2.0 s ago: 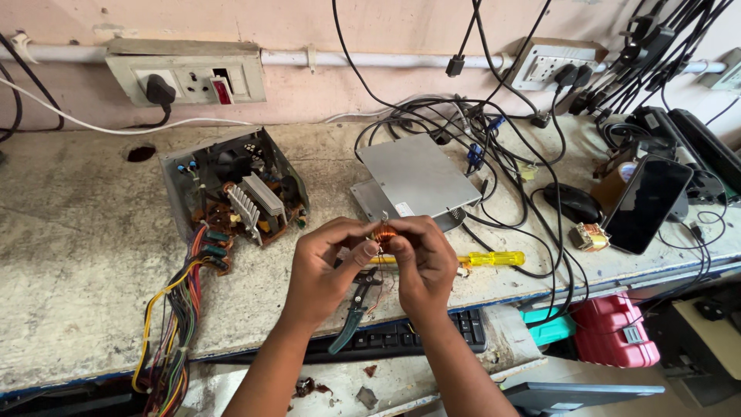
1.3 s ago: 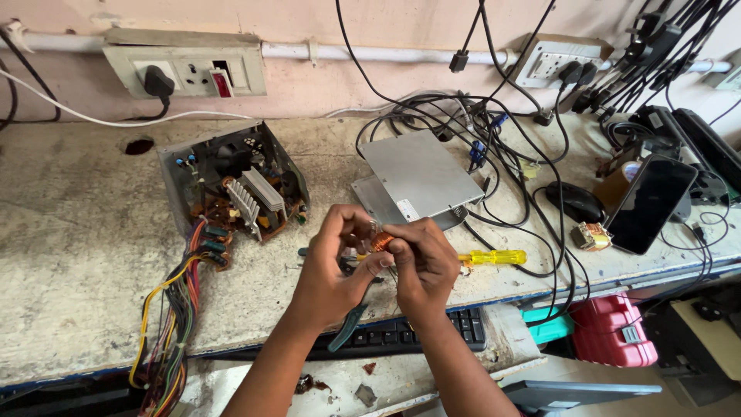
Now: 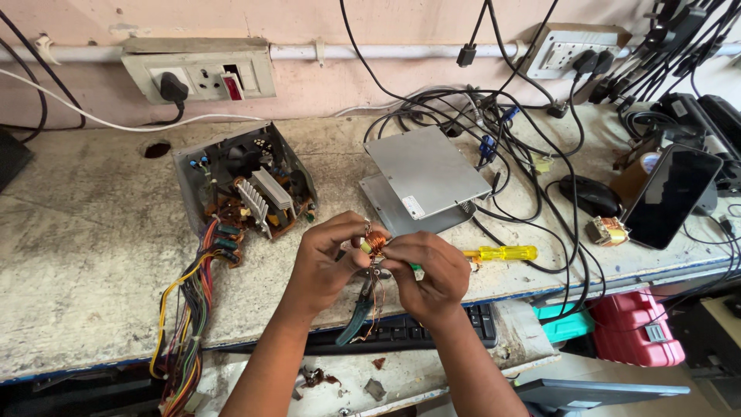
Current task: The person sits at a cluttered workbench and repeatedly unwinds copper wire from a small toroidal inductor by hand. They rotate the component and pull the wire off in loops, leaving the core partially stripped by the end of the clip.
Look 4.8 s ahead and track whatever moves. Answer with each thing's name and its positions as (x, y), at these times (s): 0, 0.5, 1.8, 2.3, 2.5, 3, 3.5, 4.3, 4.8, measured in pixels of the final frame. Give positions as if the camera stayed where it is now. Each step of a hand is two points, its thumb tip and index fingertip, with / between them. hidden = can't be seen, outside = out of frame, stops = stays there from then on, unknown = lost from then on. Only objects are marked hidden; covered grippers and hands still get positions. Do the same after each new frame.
copper-wound toroidal inductor: (374, 243) (380, 246) (378, 240) (391, 237) (384, 240) (382, 243) (378, 238) (385, 245) (394, 246)
left hand: (368, 262)/(385, 239) (388, 275)/(391, 236) (403, 265)/(372, 224) (393, 265)/(392, 213) (389, 258)/(392, 215) (395, 262)/(385, 223) (394, 258)/(383, 218) (398, 266)/(389, 225) (408, 269)/(395, 225)
right hand: (380, 254)/(390, 250) (392, 252)/(397, 251) (386, 249)/(386, 242) (406, 245)/(392, 234) (402, 246)/(386, 242) (394, 245)/(389, 246) (391, 241)/(391, 236) (385, 248)/(384, 247) (394, 247)/(393, 245)

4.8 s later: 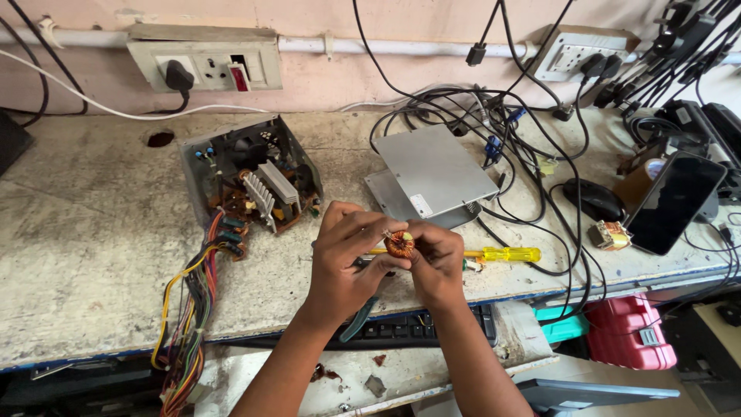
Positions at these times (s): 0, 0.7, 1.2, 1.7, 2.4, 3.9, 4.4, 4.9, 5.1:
copper-wound toroidal inductor: (399, 243) (382, 233) (392, 243) (374, 225) (378, 238) stops
left hand: (414, 267)/(402, 222) (396, 254)/(392, 217) (394, 258)/(407, 237) (385, 240)/(379, 208) (393, 254)/(385, 214) (401, 254)/(392, 219) (396, 251)/(387, 219) (384, 244)/(388, 217) (400, 256)/(393, 222)
right hand: (398, 245)/(397, 243) (386, 250)/(386, 256) (394, 248)/(389, 248) (392, 238)/(390, 214) (395, 231)/(397, 226) (406, 227)/(407, 226) (415, 220)/(410, 223) (404, 236)/(401, 235) (415, 231)/(409, 232)

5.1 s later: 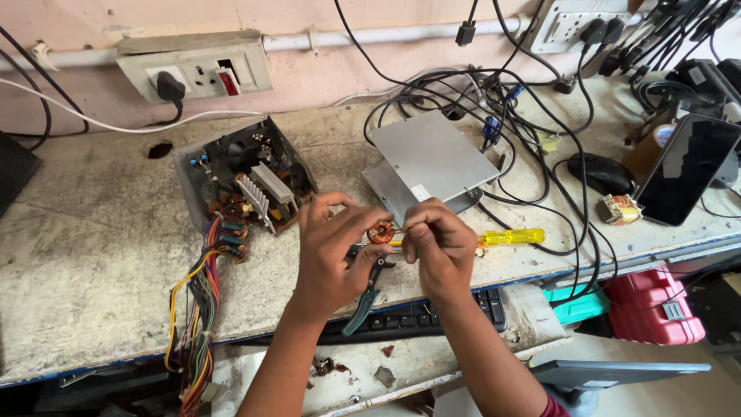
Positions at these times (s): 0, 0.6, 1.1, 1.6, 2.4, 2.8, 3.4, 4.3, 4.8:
copper-wound toroidal inductor: (380, 232) (374, 227) (376, 226) (381, 231) (382, 227) (384, 234) (374, 230) (384, 236) (368, 245)
left hand: (398, 247)/(389, 213) (375, 233)/(381, 205) (379, 234)/(383, 208) (391, 244)/(386, 215) (381, 239)/(387, 207) (392, 249)/(384, 215) (373, 240)/(365, 204) (357, 240)/(383, 202) (354, 249)/(373, 219)
right hand: (413, 221)/(407, 221) (400, 229)/(404, 240) (384, 236)/(389, 230) (403, 220)/(406, 225) (401, 228)/(400, 225) (400, 221)/(401, 219) (392, 233)/(396, 234) (401, 237)/(405, 239) (390, 249)/(392, 254)

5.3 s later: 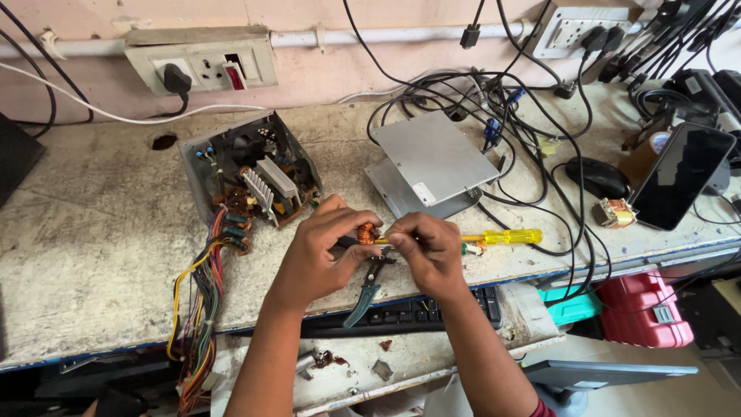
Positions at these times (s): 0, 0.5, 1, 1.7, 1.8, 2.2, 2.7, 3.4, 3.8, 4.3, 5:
copper-wound toroidal inductor: (366, 234) (376, 237) (377, 237) (378, 239) (378, 241) (378, 236) (369, 227) (330, 202) (332, 202) (306, 198) (353, 220)
left hand: (387, 256)/(380, 220) (394, 262)/(385, 221) (396, 263)/(387, 216) (397, 258)/(376, 228) (392, 256)/(378, 232) (386, 248)/(384, 221) (383, 239)/(374, 213) (334, 205)/(332, 189) (339, 211)/(332, 190) (307, 209)/(310, 180) (343, 221)/(362, 205)
right hand: (393, 233)/(398, 240) (391, 235)/(394, 236) (389, 234)/(392, 232) (399, 235)/(401, 247) (397, 248)/(406, 254) (383, 257)/(434, 250) (378, 250)/(433, 263) (458, 257)/(429, 273) (417, 222)/(400, 227) (376, 251)/(352, 209) (366, 250)/(349, 236)

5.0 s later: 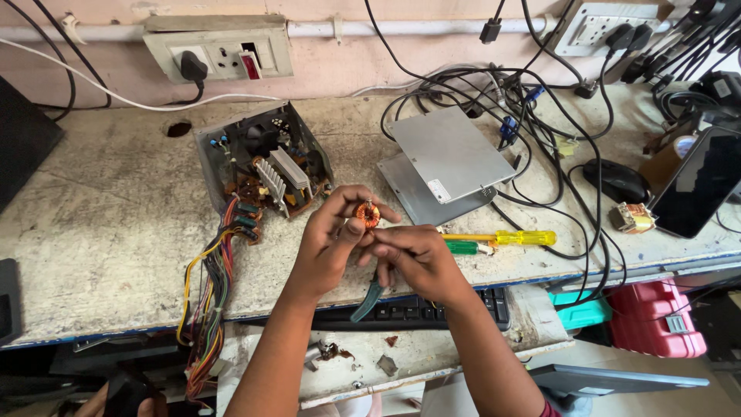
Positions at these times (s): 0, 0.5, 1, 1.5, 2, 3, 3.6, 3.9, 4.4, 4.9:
copper-wound toroidal inductor: (367, 215) (376, 221) (375, 222) (373, 225) (387, 234) (384, 230) (384, 233) (388, 237) (385, 236) (404, 229)
left hand: (358, 217)/(376, 201) (393, 236)/(383, 204) (396, 240)/(390, 198) (395, 242)/(370, 204) (405, 257)/(387, 218) (404, 257)/(379, 220) (368, 214)/(379, 228) (373, 231)/(378, 231) (389, 251)/(377, 232) (406, 250)/(404, 211)
right hand: (379, 247)/(362, 232) (393, 226)/(385, 224) (397, 229)/(392, 219) (402, 234)/(390, 215) (401, 229)/(400, 222) (390, 244)/(401, 215) (382, 248)/(392, 220) (382, 250)/(392, 220) (387, 245)/(393, 223) (409, 243)/(414, 212)

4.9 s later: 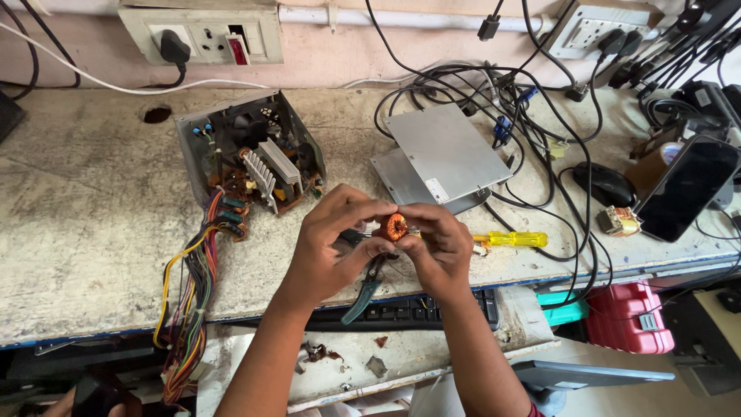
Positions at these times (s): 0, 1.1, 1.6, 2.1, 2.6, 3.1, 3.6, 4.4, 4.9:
copper-wound toroidal inductor: (395, 227) (381, 219) (389, 224) (400, 221) (390, 231) (389, 221) (385, 227) (386, 228) (380, 235)
left hand: (397, 248)/(397, 208) (381, 229)/(390, 202) (398, 244)/(395, 205) (387, 228)/(397, 200) (385, 233)/(393, 213) (380, 227)/(382, 209) (390, 248)/(387, 208) (382, 227)/(382, 212) (380, 248)/(387, 211)
right hand: (400, 241)/(405, 208) (403, 219)/(410, 211) (406, 218)/(404, 205) (411, 225)/(400, 211) (406, 224)/(400, 219) (374, 233)/(393, 197) (378, 237)/(386, 205) (376, 242)/(383, 207) (384, 248)/(378, 216)

